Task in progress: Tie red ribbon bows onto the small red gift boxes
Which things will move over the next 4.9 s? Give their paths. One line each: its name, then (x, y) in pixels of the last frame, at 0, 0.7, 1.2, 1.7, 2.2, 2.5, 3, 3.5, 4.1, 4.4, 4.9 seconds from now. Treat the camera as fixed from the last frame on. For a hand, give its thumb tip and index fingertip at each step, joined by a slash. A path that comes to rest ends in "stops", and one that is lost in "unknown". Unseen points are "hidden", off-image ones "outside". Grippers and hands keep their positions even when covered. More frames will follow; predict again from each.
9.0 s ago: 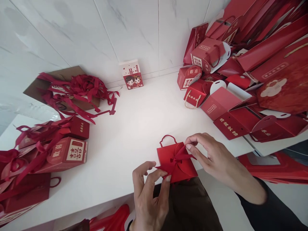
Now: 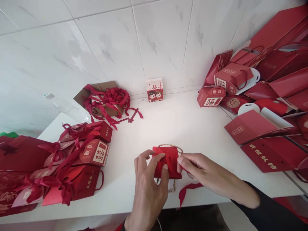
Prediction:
red ribbon: (190, 187) (191, 186) (195, 185) (195, 186) (191, 191) (191, 193) (191, 192) (150, 155) (188, 165) (191, 163) (180, 160)
left hand: (162, 165)/(166, 156) (166, 165)/(172, 156) (165, 163)/(173, 154) (168, 161)/(174, 160) (159, 158)/(162, 159) (160, 164)/(155, 154) (158, 164)/(155, 156) (138, 151)/(139, 157) (149, 166)/(157, 168) (155, 155)/(157, 153) (146, 157)/(153, 158)
right hand: (176, 156)/(187, 173) (177, 165)/(190, 179) (178, 165)/(195, 173) (176, 161)/(194, 171) (170, 154)/(165, 151) (167, 155)/(167, 161) (162, 155)/(163, 161) (172, 161)/(168, 145) (188, 159)/(185, 156) (190, 155)/(188, 163) (188, 160)/(190, 169)

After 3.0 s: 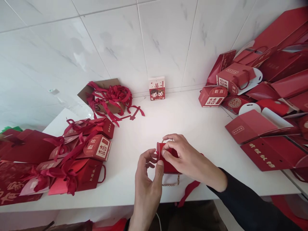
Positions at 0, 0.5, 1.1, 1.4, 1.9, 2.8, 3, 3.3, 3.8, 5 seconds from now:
small red gift box with gold handles: (167, 160) (171, 157) (174, 158) (174, 157) (174, 157) (175, 159) (174, 158) (174, 159) (175, 159) (179, 166)
red ribbon: (191, 186) (152, 150) (188, 161) (191, 159) (180, 156) (186, 154) (184, 154) (183, 155) (186, 152) (181, 167)
left hand: (159, 158)/(156, 152) (140, 147)/(140, 152) (150, 161)/(157, 163) (157, 150)/(158, 149) (147, 153)/(154, 153) (169, 151)/(164, 152) (160, 150)/(156, 152) (151, 152)/(151, 155) (160, 143)/(165, 154) (166, 156)/(179, 150)
right hand: (163, 151)/(164, 157) (173, 157)/(169, 141) (189, 156)/(185, 153) (191, 151)/(188, 159) (188, 156)/(190, 165) unknown

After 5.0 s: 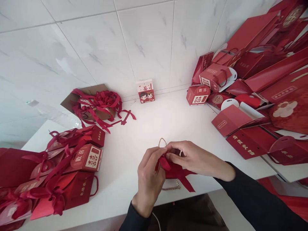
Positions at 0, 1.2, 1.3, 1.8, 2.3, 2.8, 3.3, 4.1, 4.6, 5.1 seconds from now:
small red gift box with gold handles: (171, 167) (170, 162) (168, 161) (169, 161) (169, 161) (172, 163) (172, 165) (168, 171) (168, 172) (175, 174)
red ribbon: (172, 167) (164, 160) (162, 157) (158, 158) (164, 159) (162, 156) (169, 156) (155, 165) (163, 156) (168, 165)
left hand: (158, 158)/(169, 151) (144, 166)/(152, 161) (153, 167)/(154, 159) (164, 162)/(167, 158) (158, 162)/(163, 161) (160, 161)/(162, 158) (164, 164)/(167, 163) (144, 155)/(138, 154) (157, 163)/(159, 151) (158, 164)/(160, 164)
right hand: (166, 153)/(160, 157) (188, 148)/(190, 155) (183, 150)/(189, 163) (169, 147)/(173, 151) (176, 149)/(180, 156) (178, 156)/(178, 155) (176, 158)/(172, 156) (173, 164)/(167, 163) (169, 161)/(167, 166) (182, 160)/(177, 156)

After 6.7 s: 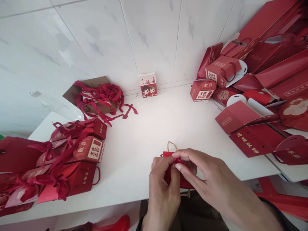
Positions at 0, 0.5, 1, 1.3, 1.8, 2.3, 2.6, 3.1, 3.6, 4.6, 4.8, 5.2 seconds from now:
small red gift box with gold handles: (176, 171) (179, 174) (181, 175) (181, 175) (182, 176) (182, 177) (182, 177) (183, 178) (181, 176) (179, 173) stops
red ribbon: (175, 162) (175, 163) (176, 162) (175, 159) (176, 160) (178, 161) (178, 162) (178, 166) (178, 166) stops
left hand: (175, 164)/(184, 158) (180, 165)/(185, 162) (180, 162)/(184, 174) (179, 158)/(183, 176) (176, 156)/(184, 162) (176, 155)/(184, 162) (176, 155)/(184, 160) (178, 166)/(180, 161) (172, 170)/(182, 159) (169, 172)/(174, 162) (170, 169)/(173, 171) (161, 171)/(165, 176)
right hand: (181, 162)/(175, 163) (180, 161)/(175, 161) (183, 159)/(173, 156) (183, 156)/(179, 161) (182, 162)/(180, 164) (183, 160)/(182, 163) (184, 163)/(180, 163) (186, 166)/(182, 162) (184, 166)/(176, 157) (183, 161)/(178, 164) (182, 161)/(179, 163) (192, 158)/(188, 159)

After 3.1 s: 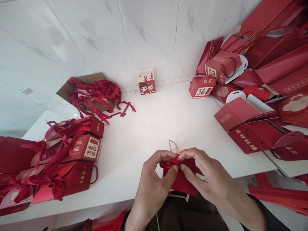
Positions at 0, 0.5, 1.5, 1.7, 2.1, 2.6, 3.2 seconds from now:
small red gift box with gold handles: (181, 176) (179, 174) (177, 171) stops
left hand: (176, 164)/(178, 159) (170, 168)/(180, 157) (167, 170)/(172, 161) (168, 167)/(171, 169) (159, 169)/(163, 174) (157, 170)/(159, 170) (160, 170)/(163, 177)
right hand: (184, 164)/(180, 160) (182, 164)/(174, 155) (181, 159)/(176, 162) (180, 159)/(177, 161) (190, 156)/(187, 157) (192, 155)/(189, 155) (190, 154)/(188, 156)

